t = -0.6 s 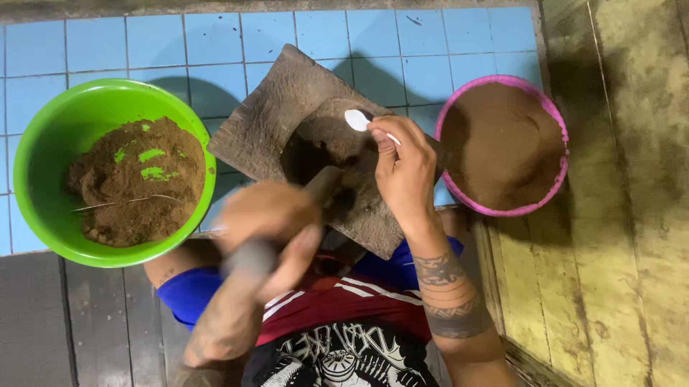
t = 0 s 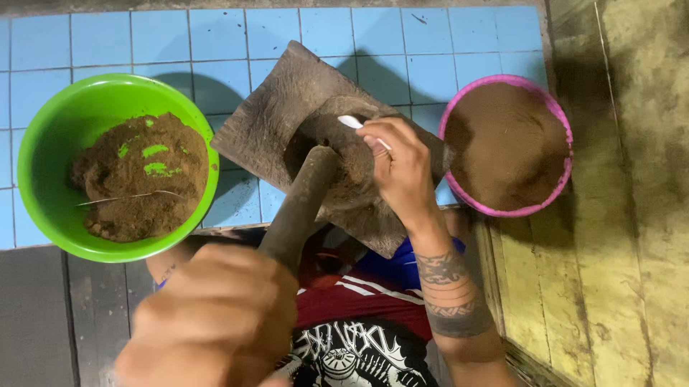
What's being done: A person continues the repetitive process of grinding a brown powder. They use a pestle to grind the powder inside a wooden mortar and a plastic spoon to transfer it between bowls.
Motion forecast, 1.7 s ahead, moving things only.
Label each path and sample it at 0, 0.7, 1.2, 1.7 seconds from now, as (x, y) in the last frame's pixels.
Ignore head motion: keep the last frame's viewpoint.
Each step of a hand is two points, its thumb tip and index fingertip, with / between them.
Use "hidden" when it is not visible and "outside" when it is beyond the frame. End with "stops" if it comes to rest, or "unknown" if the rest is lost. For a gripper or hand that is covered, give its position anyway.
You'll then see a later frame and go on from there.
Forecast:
wooden pestle: (286, 231) (292, 233) (308, 235) (330, 205)
white plastic spoon: (363, 129) (361, 140) (341, 161) (366, 139)
left hand: outside/(248, 375) (307, 337)/(292, 337) (348, 270)/(314, 289) (359, 210)/(339, 231)
right hand: (369, 142)/(357, 132) (374, 150)/(357, 142) (369, 177)/(332, 166) (380, 145)/(362, 144)

